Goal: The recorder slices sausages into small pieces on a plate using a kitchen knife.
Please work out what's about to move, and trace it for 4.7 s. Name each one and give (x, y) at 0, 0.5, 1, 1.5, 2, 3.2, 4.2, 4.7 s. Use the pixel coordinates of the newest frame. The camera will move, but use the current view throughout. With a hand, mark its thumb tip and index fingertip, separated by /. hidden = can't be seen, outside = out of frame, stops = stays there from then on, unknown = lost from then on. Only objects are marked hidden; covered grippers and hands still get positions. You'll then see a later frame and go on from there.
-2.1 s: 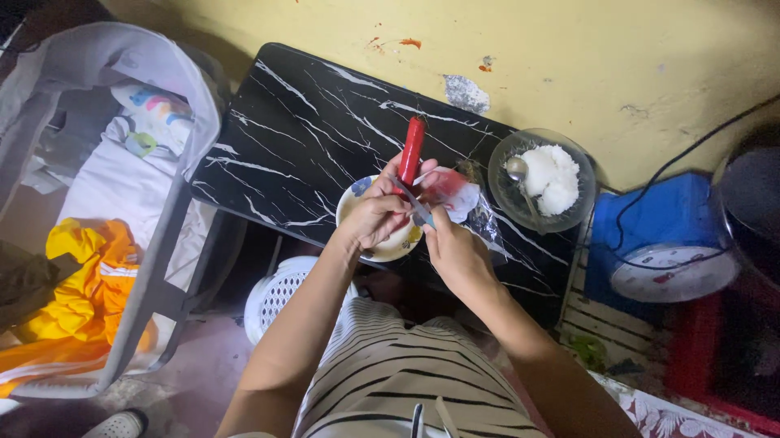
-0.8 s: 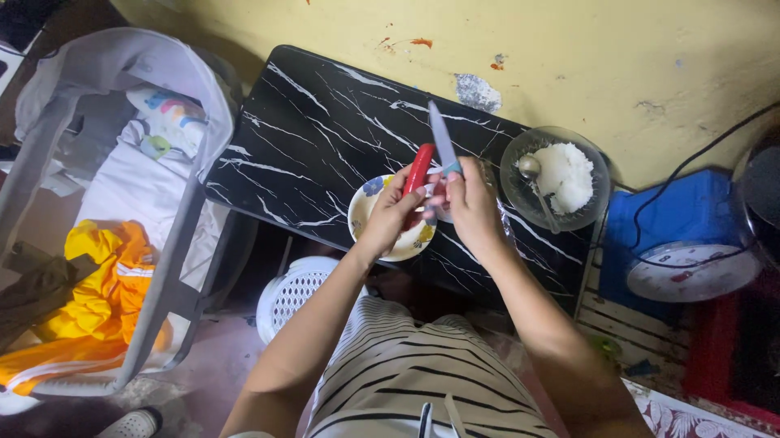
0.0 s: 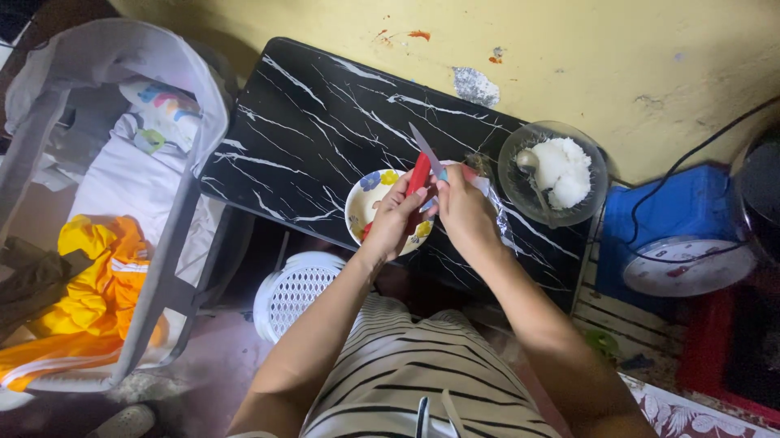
kitchen knife with teal handle: (434, 162) (433, 173) (431, 180) (423, 185) (424, 189) (430, 210) (504, 239) (466, 217)
red sausage: (419, 178) (421, 176) (419, 178) (416, 176) (415, 172) (410, 172) (406, 229) (397, 241)
white plastic bag with red stains: (470, 180) (470, 180) (470, 180) (470, 180) (470, 180) (470, 180) (470, 180) (448, 201)
left hand: (423, 190)/(428, 168) (427, 189)/(434, 170) (427, 192)/(432, 172) (425, 208)/(430, 175) (422, 213)/(428, 167) (407, 216)/(413, 174) (411, 210)/(410, 192) (445, 178)/(429, 181)
right hand: (442, 184)/(447, 177) (440, 196)/(445, 178) (438, 203)/(447, 193) (438, 204)/(438, 190) (434, 209)/(440, 203) (434, 231)/(436, 219) (499, 262)/(502, 247) (456, 220)/(453, 215)

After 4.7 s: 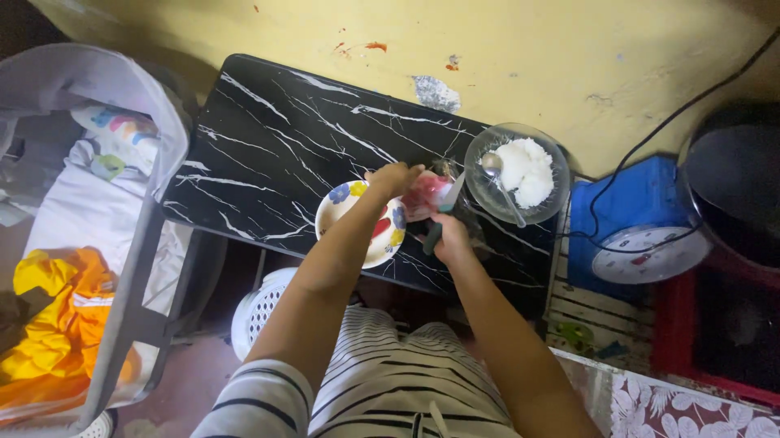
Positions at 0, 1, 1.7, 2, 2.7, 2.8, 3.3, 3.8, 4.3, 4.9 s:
kitchen knife with teal handle: (444, 209) (472, 195) (488, 180) (475, 193) (555, 247) (601, 274) outside outside outside outside
white plastic bag with red stains: (427, 195) (437, 190) (436, 178) (445, 209) (534, 252) (573, 274) outside outside outside outside
left hand: (420, 171)/(405, 175) (423, 172)/(421, 166) (399, 139)/(394, 137) (432, 171)/(428, 165) (491, 241)/(520, 214) (521, 252)/(541, 240) outside outside outside outside
right hand: (434, 214)/(430, 209) (463, 211)/(457, 199) (474, 198)/(472, 183) (466, 213)/(466, 196) (534, 270)/(525, 248) (565, 292)/(563, 272) outside outside outside outside

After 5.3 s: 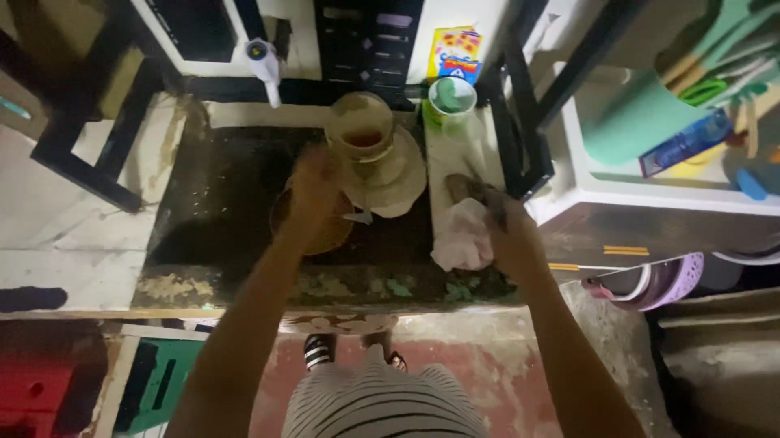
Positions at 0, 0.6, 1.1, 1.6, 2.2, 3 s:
kitchen knife with teal handle: (484, 191) (460, 216) (440, 236) stops
white plastic bag with red stains: (463, 236) (553, 294) stops
white faucet handle: (258, 55) (324, 89) (361, 99) (361, 99) (364, 117) (329, 112)
left hand: (343, 161)/(318, 136) (337, 102)/(323, 61) (351, 91)/(347, 103) (379, 156)/(386, 154) (351, 166)/(345, 167) (331, 250)/(308, 229)
right hand: (489, 216)/(493, 195) (424, 207)/(419, 196) (371, 161)/(367, 158) (396, 126)/(395, 122) (347, 119)/(369, 111) (362, 198)/(345, 187)

